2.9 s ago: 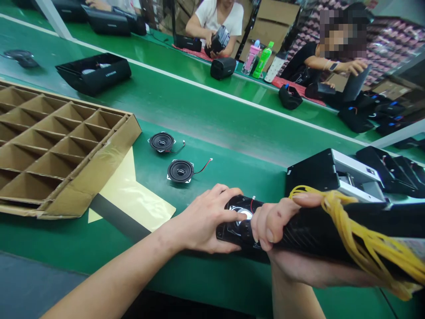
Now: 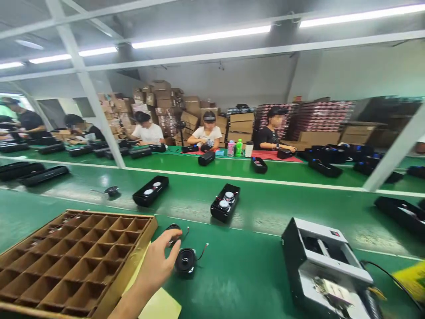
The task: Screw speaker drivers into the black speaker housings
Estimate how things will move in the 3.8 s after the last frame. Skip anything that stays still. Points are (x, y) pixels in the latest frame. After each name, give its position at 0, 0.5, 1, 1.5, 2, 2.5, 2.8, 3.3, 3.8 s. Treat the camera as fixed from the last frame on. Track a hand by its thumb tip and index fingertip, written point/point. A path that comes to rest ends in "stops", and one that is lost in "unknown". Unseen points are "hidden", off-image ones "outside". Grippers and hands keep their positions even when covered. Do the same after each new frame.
round speaker driver with wire: (173, 234) (173, 234) (177, 234) (155, 244) (187, 262) (192, 261) (191, 259) (203, 311) outside
round speaker driver with wire: (186, 261) (186, 261) (186, 261) (180, 264) (229, 230) (236, 255) (237, 252) (234, 306) outside
left hand: (179, 240)/(183, 235) (162, 246)/(163, 235) (183, 236)/(185, 227) (154, 229)/(162, 233) (188, 271)/(195, 253) (184, 266)/(196, 249) (189, 264)/(195, 252) outside/(205, 287) outside/(213, 315)

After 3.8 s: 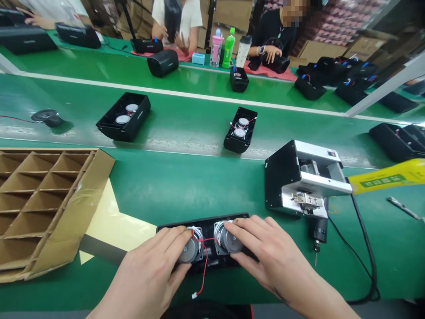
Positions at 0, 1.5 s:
left hand: (184, 256)/(193, 236) (189, 243)/(194, 234)
right hand: (236, 248)/(225, 229) (227, 248)/(220, 229)

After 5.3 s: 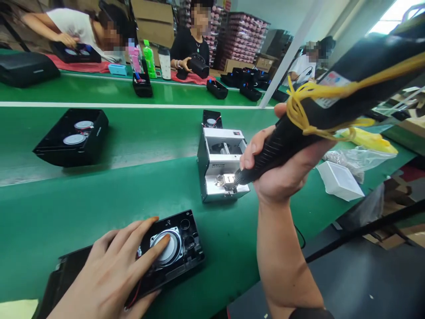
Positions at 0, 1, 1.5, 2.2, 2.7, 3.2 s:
black speaker housing: (129, 268) (139, 261) stops
black electric screwdriver with yellow bands: (322, 111) (286, 154) (202, 148) (194, 147) (192, 148) (196, 146)
left hand: (144, 269)/(170, 240) (164, 254)/(171, 231) stops

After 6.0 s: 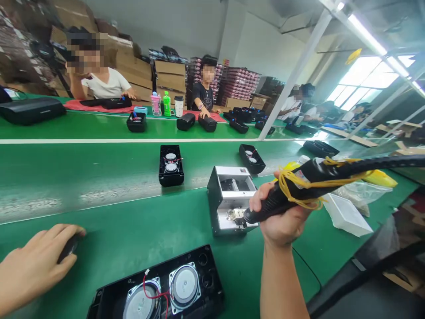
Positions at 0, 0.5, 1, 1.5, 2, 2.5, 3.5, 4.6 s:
black speaker housing: (161, 292) (161, 292) (161, 292) (163, 303) (163, 299) (162, 299) (162, 299) (157, 307)
round speaker driver with wire: (74, 215) (49, 256) stops
black electric screwdriver with yellow bands: (296, 189) (292, 194) (226, 231) (179, 229) (170, 223) (174, 217) (165, 232) (293, 183)
right hand: (319, 199)/(268, 196) (324, 206)/(268, 182) (259, 219)/(223, 193) (199, 226)/(163, 207) (191, 222)/(149, 210) (194, 219)/(152, 207) (177, 244)/(145, 240) (328, 189)/(272, 171)

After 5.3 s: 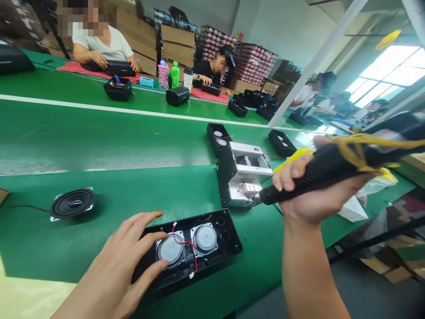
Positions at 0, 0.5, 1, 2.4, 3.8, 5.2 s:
black speaker housing: (186, 248) (185, 250) (184, 253) (186, 250) (188, 249) (177, 259)
black electric screwdriver with yellow bands: (339, 161) (237, 153) (206, 164) (198, 179) (304, 182) (133, 181)
left hand: (161, 257)/(167, 238) (166, 255)/(172, 235) (171, 258)/(173, 237) (167, 256)/(174, 236) (146, 287)/(166, 260) (149, 289)/(164, 261)
right hand: (391, 159)/(316, 140) (265, 161)/(210, 144) (225, 167)/(184, 168) (222, 187)/(187, 201) unknown

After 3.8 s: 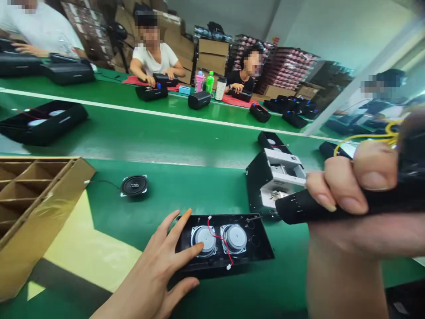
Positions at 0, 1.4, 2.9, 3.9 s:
black speaker housing: (220, 242) (212, 247) hidden (217, 240)
black electric screwdriver with yellow bands: (372, 188) (200, 172) outside outside

